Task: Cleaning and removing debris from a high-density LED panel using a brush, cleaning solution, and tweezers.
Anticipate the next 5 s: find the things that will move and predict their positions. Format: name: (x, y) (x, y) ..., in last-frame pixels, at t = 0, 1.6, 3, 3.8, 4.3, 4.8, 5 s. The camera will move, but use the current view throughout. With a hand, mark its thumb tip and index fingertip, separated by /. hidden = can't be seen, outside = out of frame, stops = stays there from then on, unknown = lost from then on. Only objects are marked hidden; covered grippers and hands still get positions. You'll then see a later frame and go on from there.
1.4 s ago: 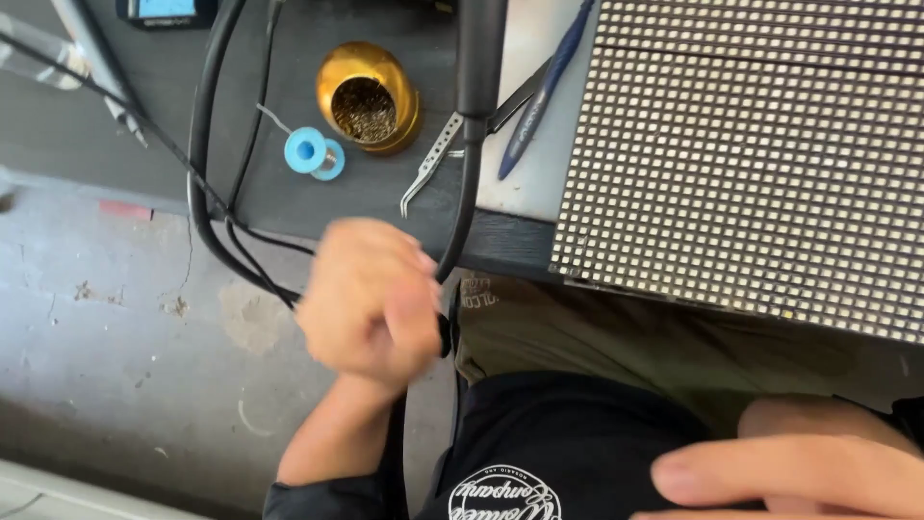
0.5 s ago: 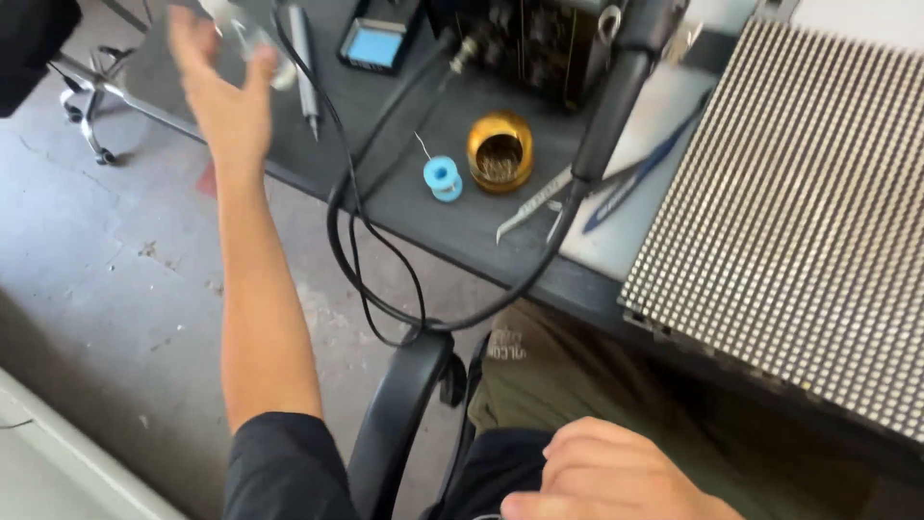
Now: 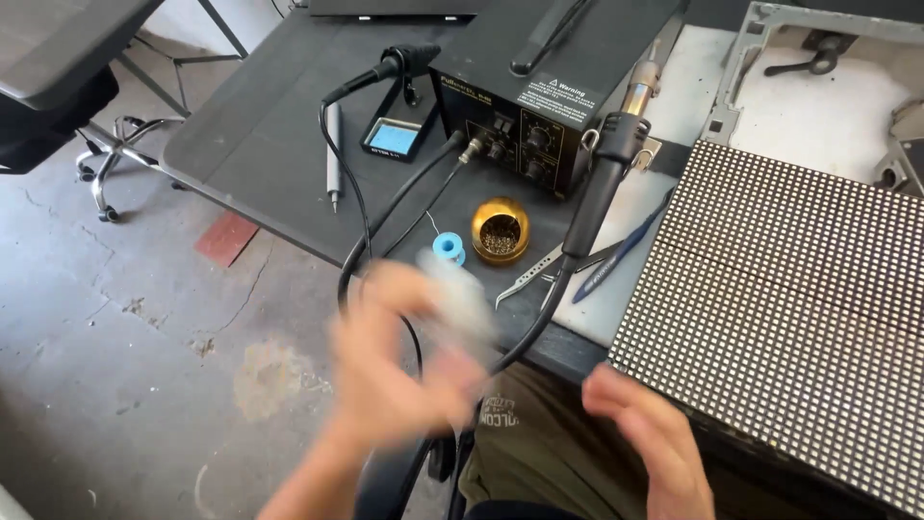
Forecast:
small clear spray bottle: (459, 306) hidden (649, 497) (688, 516) (702, 494) (705, 496) (708, 499)
blue toothbrush: (621, 251) (641, 228) (564, 301) (557, 365) (592, 406) (618, 402) (608, 420)
left hand: (447, 330)/(429, 288) (584, 282)/(603, 269) (494, 333)/(519, 302) (495, 381)/(533, 360) (523, 441)/(579, 406) (558, 448)/(606, 408) (546, 462)/(599, 417)

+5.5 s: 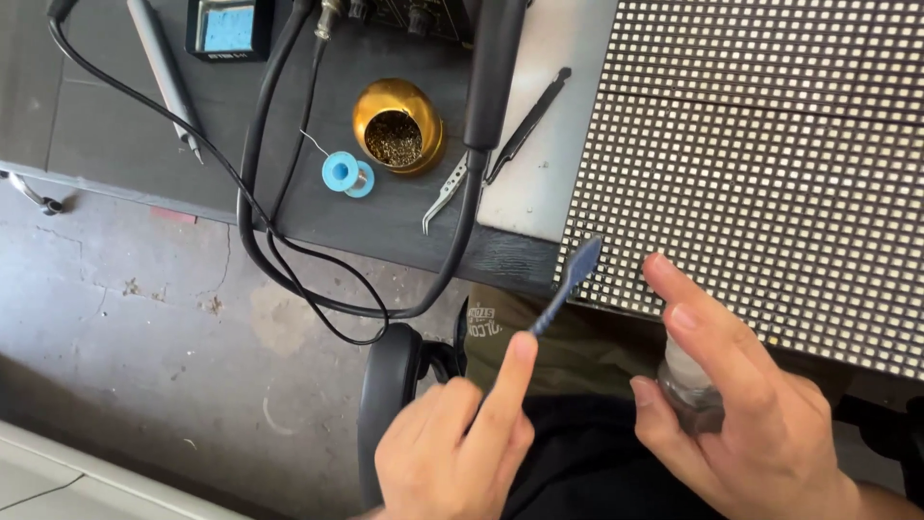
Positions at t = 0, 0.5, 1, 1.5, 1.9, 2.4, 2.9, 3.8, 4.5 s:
small clear spray bottle: (692, 389) (696, 392) (676, 396) (667, 380) (659, 380) (646, 391) (583, 382) (640, 398) (648, 424)
blue toothbrush: (537, 329) (544, 353) (534, 359) (505, 351) (531, 323) (513, 327) (496, 349) (514, 352) (299, 148)
left hand: (476, 404)/(521, 353) (471, 411)/(527, 360) (479, 415)/(517, 359) (455, 402)/(478, 366) (479, 385)/(510, 345) (453, 371)/(490, 341) (450, 401)/(467, 360) (469, 411)/(505, 357) (288, 198)/(275, 176)
right hand: (639, 371)/(678, 313) (640, 377)/(680, 313) (634, 384)/(664, 315) (630, 374)/(662, 312) (625, 371)/(660, 310) (614, 371)/(646, 317) (577, 360)/(582, 305) (618, 374)/(639, 307) (619, 404)/(638, 328)

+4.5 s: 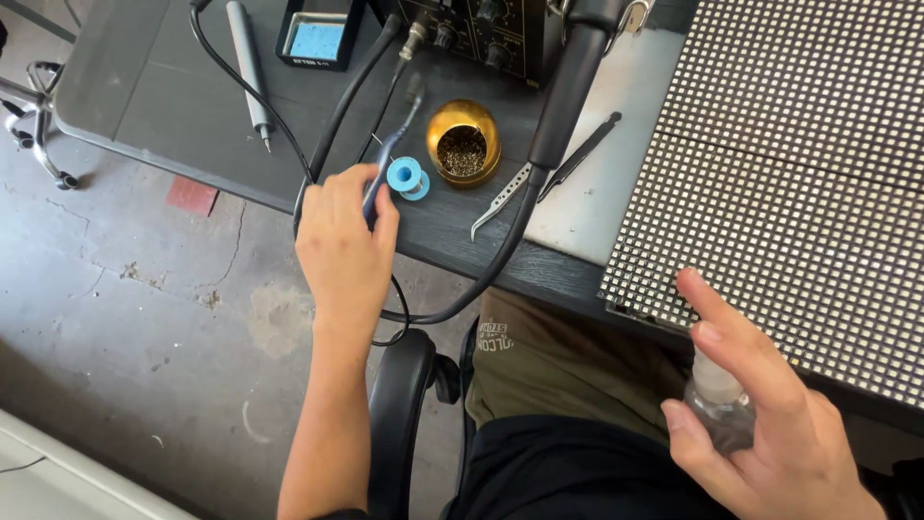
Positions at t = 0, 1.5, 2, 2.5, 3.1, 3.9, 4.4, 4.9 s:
small clear spray bottle: (720, 404) hidden hidden outside hidden hidden hidden hidden
silver curved tweezers: (502, 199) (434, 192) (407, 209) (616, 381) (613, 380) (516, 334) (526, 352) (548, 371)
left hand: (373, 193)/(368, 172) (406, 223)/(414, 184) (433, 255)/(449, 233) (700, 374)/(717, 363) (698, 366)/(701, 349) (580, 314)/(568, 307) (591, 324)/(576, 328) (619, 328)/(607, 332)

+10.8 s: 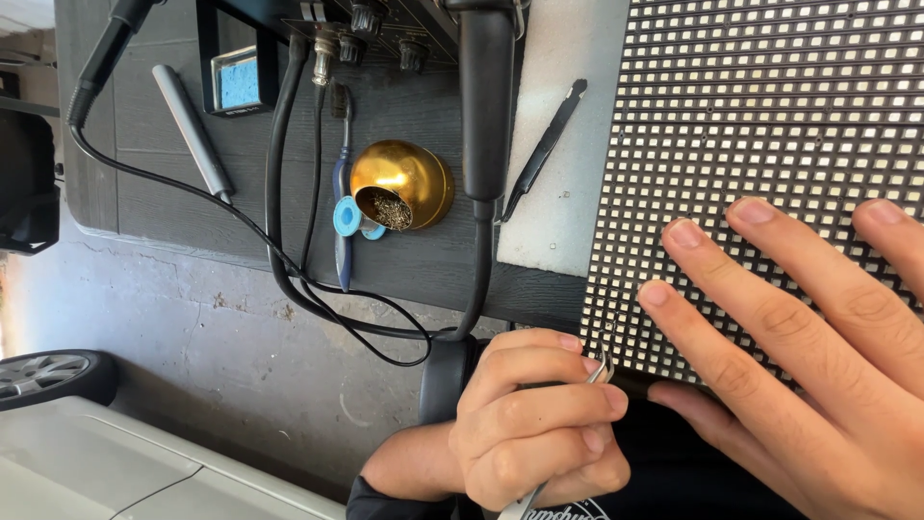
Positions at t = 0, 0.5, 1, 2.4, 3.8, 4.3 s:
silver curved tweezers: (547, 452) (540, 456) (528, 456) (518, 460) (474, 364) (477, 375)
left hand: (603, 414)/(588, 433) (600, 418)/(582, 437) (595, 409)/(578, 434) (592, 404)/(573, 430) (537, 379)/(513, 369) (534, 385)/(517, 380)

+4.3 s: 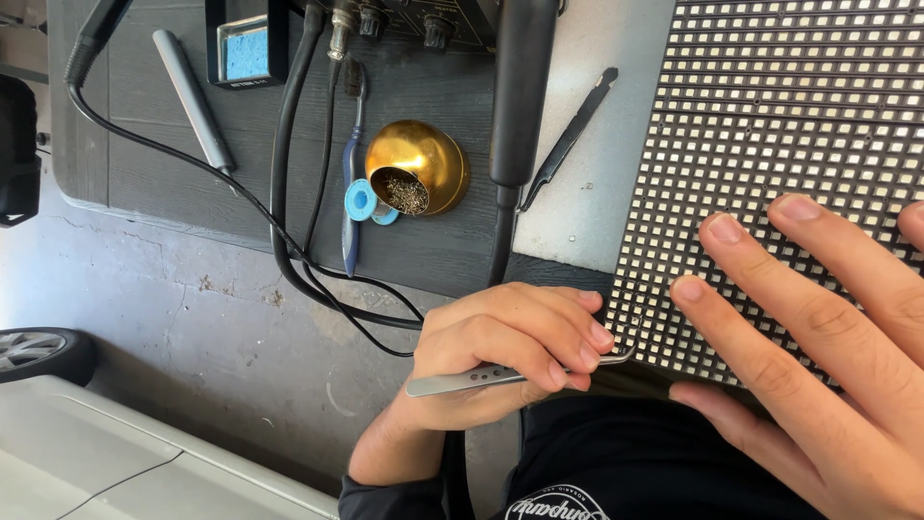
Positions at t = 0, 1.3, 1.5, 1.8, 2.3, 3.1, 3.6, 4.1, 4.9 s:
silver curved tweezers: (515, 373) (512, 372) (508, 372) (511, 378) (515, 388) (491, 401) outside outside outside
left hand: (576, 385)/(560, 379) (566, 384)/(553, 384) (563, 384)/(545, 385) (575, 393)/(551, 387) (566, 395)/(559, 398) (568, 416)/(533, 423) outside outside outside

